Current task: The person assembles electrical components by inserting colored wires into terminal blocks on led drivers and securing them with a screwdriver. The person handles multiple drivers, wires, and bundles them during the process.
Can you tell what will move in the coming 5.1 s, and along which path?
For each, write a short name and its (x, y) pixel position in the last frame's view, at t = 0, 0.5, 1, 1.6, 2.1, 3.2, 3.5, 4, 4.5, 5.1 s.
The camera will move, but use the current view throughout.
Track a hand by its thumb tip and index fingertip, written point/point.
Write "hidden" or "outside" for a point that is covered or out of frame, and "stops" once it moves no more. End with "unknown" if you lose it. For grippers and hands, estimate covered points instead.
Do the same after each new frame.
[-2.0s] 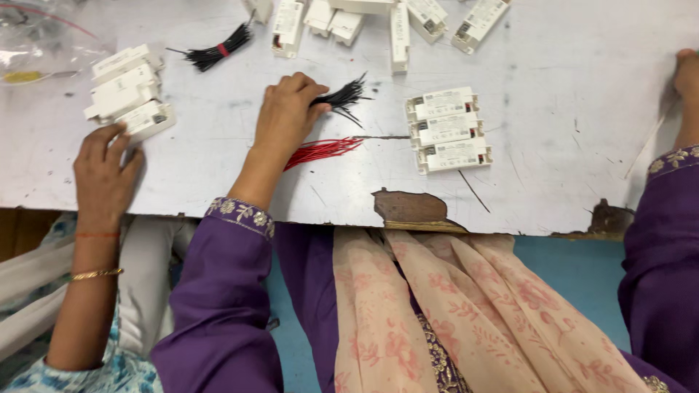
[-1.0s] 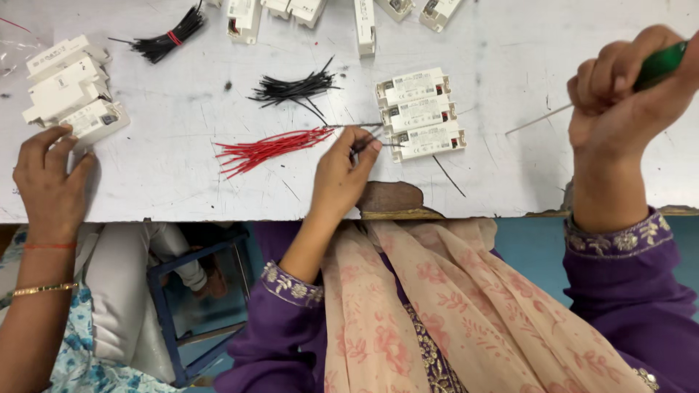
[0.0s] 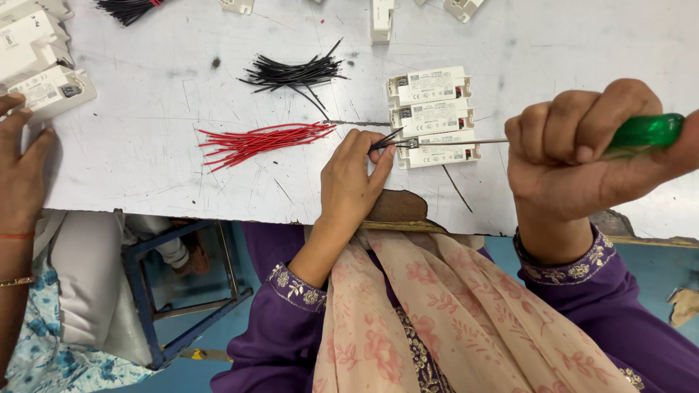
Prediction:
green-handled screwdriver: (579, 136) (565, 139) (564, 149) (560, 168) (562, 176) (562, 99) (553, 98) (545, 121) (543, 123) (534, 116)
short black wire: hidden hidden hidden hidden hidden (377, 119) (377, 114) (383, 117) (383, 118) (395, 112)
left hand: (391, 148)/(383, 145) (391, 149)/(383, 146) (395, 155)/(387, 149) (397, 161)/(388, 155) (396, 165)/(389, 156) (382, 123)/(373, 123) (386, 118)/(376, 118) (391, 124)/(379, 125) (394, 126)/(383, 126) (398, 122)/(394, 117)
right hand: outside/(591, 154) outside/(578, 162) outside/(573, 172) outside/(562, 195) outside/(573, 198) outside/(581, 125) outside/(565, 124) (686, 113)/(554, 149) (688, 112)/(553, 152) (669, 106)/(547, 139)

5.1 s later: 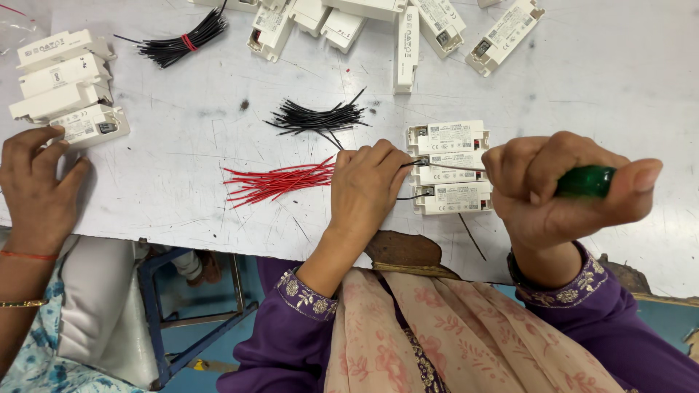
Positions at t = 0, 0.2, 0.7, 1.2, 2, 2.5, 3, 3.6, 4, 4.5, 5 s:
green-handled screwdriver: (537, 177) (538, 178) (568, 136) (555, 111) (534, 115) (529, 130) (533, 128) (531, 92) (543, 106) (573, 174) (573, 167)
short black wire: (407, 164) (408, 165) (383, 180) stops
short black wire: hidden hidden (389, 143) (399, 121) (400, 138) (404, 136) (408, 137) (378, 143) stops
short red wire: hidden hidden hidden hidden hidden hidden hidden hidden hidden (311, 152) (249, 121)
left hand: (409, 167)/(405, 163) (411, 168)/(406, 164) (397, 149)/(397, 138) (394, 128)/(401, 116) (397, 142)/(398, 134) (399, 140)/(399, 129) (405, 142)/(404, 129) (339, 96)/(335, 81) (316, 185)/(311, 160) (311, 151)/(307, 147) (246, 116)/(248, 111)
right hand: (661, 182)/(550, 197) (665, 183)/(550, 198) outside/(579, 162) outside/(563, 135) (664, 87)/(542, 141) (651, 111)/(530, 157) (660, 109)/(535, 157) (668, 57)/(547, 113) (669, 88)/(562, 108) outside/(594, 178) outside/(593, 180)

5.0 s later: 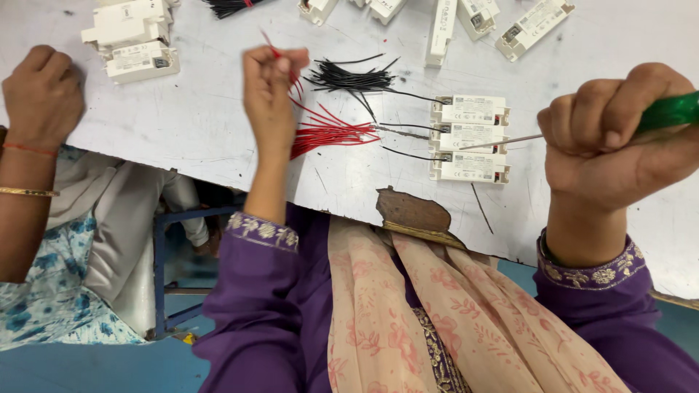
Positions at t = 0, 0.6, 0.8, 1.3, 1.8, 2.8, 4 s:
green-handled screwdriver: (601, 123) (588, 134) (583, 136) (576, 138) (556, 147) (556, 151) (583, 112)
short red wire: (284, 66) (433, 131) (428, 142) (420, 150) (422, 151) (426, 154) (418, 162)
left hand: (282, 59)/(283, 57) (422, 137)/(425, 127) (425, 150)/(422, 141) (418, 154)/(412, 150) (421, 155)/(413, 151) (426, 160)/(419, 155) (421, 131)/(414, 126)
right hand: outside/(619, 142) outside/(598, 160) outside/(599, 163) outside/(594, 164) (687, 136)/(567, 177) (682, 142)/(566, 178) outside/(595, 136)

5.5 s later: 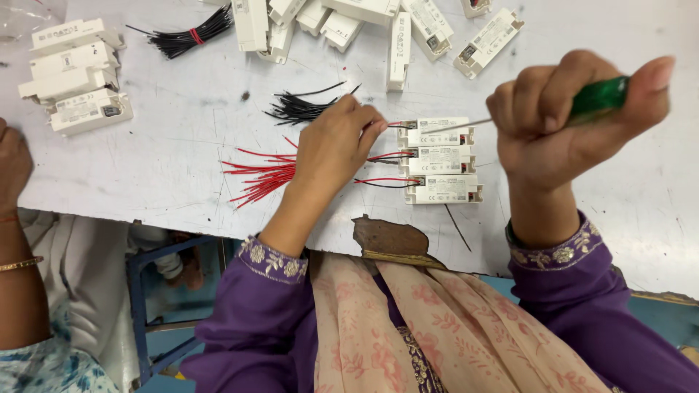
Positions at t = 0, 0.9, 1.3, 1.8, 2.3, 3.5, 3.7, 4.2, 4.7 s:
green-handled screwdriver: (546, 108) (529, 95) (538, 92) (513, 89) (529, 70) (590, 142) (582, 154) (584, 155) (566, 155)
white LED driver: (443, 189) (443, 189) (443, 189) (443, 189) (443, 189) (443, 189) (443, 189) (466, 182) (171, 165)
white LED driver: (439, 160) (439, 160) (439, 160) (439, 160) (439, 160) (439, 160) (439, 160) (458, 154) (141, 137)
white LED driver: (437, 132) (437, 132) (437, 132) (437, 132) (437, 132) (437, 132) (437, 132) (454, 123) (111, 116)
short black wire: (386, 120) (386, 120) (386, 120) (386, 120) (386, 120) (386, 120) (386, 120) (386, 120) (82, 173)
short red wire: (393, 124) (408, 123) (411, 122) (412, 124) (412, 118) (374, 161) (374, 161) (374, 161) (13, 199)
left hand: (384, 124)/(378, 124) (403, 124)/(395, 122) (404, 122)/(396, 121) (405, 119)/(394, 119) (411, 119)/(401, 115) (245, 133)/(242, 131) (249, 129)/(237, 115) (469, 196)/(495, 106) (215, 157)/(165, 86)
right hand: (672, 77)/(557, 130) (649, 62)/(544, 112) (663, 65)/(550, 114) (618, 51)/(523, 111) (649, 41)/(546, 85) (522, 146)/(533, 149) (525, 150)/(536, 153) (529, 147)/(537, 152) (526, 150)/(532, 156)

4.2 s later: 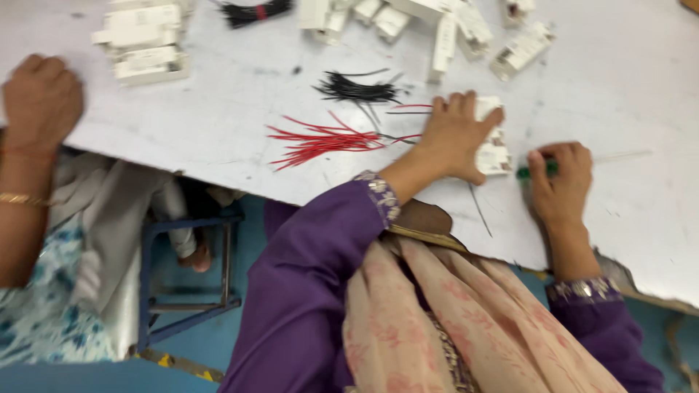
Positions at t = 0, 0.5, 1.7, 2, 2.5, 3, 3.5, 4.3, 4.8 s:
green-handled screwdriver: (579, 164) (563, 166) (538, 170) (547, 162) (560, 167) (557, 163) (565, 161) (575, 148) (558, 143)
white LED driver: (481, 162) (237, 108) (204, 104) stops
white LED driver: (476, 136) (217, 79) (182, 81) stops
white LED driver: (475, 110) (199, 55) (165, 58) stops
white LED driver: (151, 66) (151, 66) (159, 27) (152, 13) (151, 8) (146, 36) (225, 7) (466, 100) (434, 157)
white LED driver: (137, 36) (137, 36) outside outside outside (128, 3) outside (458, 79) (458, 79)
white LED driver: (143, 19) (143, 19) hidden hidden hidden hidden outside (473, 57) (473, 57)
white LED driver: hidden hidden outside outside outside outside outside (509, 33) (509, 33)
short black wire: (408, 112) (115, 110) hidden hidden hidden hidden hidden (116, 83) (116, 83)
short red wire: (411, 106) (103, 96) (105, 65) stops
left hand: (477, 189)/(507, 109) (255, 120)/(226, 51) (162, 46)/outside (163, 32)/outside (164, 28)/outside (163, 55)/outside (252, 17)/outside (430, 133)/(435, 83) (410, 171)/(422, 147)
right hand: (532, 154)/(538, 160) (528, 160)/(532, 166) (526, 160)/(530, 168) (518, 150)/(522, 161) (522, 153)/(526, 164) (509, 149)/(514, 159) (506, 153)/(512, 158) (498, 138)/(505, 125) (473, 114)/(486, 91)

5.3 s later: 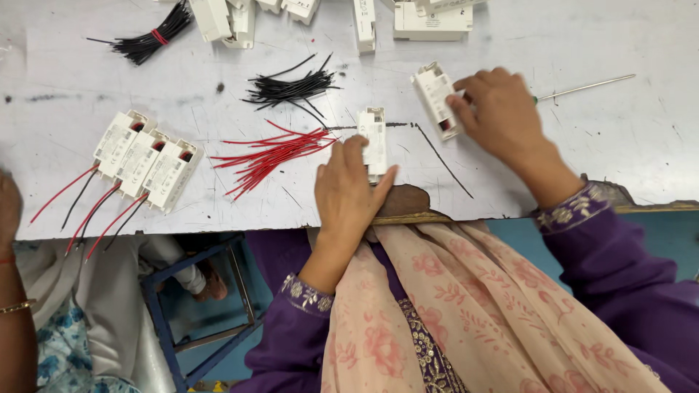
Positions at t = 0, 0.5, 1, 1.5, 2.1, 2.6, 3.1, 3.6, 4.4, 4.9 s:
white LED driver: (372, 144) (398, 155) (401, 164) stops
white LED driver: (438, 100) (415, 126) (412, 136) (408, 138) (400, 141) stops
white LED driver: (433, 22) (425, 28) (428, 85) (427, 72) (390, 110) stops
white LED driver: (365, 24) (365, 24) (365, 24) (365, 24) (365, 24) (375, 58) (379, 71) (394, 84) stops
white LED driver: outside outside outside outside outside outside outside (392, 18) (401, 61) (399, 63)
left hand: (396, 171)/(366, 141) (381, 169)/(402, 123) (395, 181)/(416, 134) (398, 184)/(414, 139) (408, 187)/(416, 139) (409, 188)/(415, 140) (412, 188)/(415, 138) (424, 187)/(400, 129) (408, 168)/(392, 136) (342, 126)/(338, 76)
right hand: (446, 102)/(452, 93) (433, 55)/(425, 31) (437, 71)/(430, 51) (435, 73)/(432, 57) (384, 26)/outside (410, 65)/(405, 56) (412, 70)/(387, 50) unknown

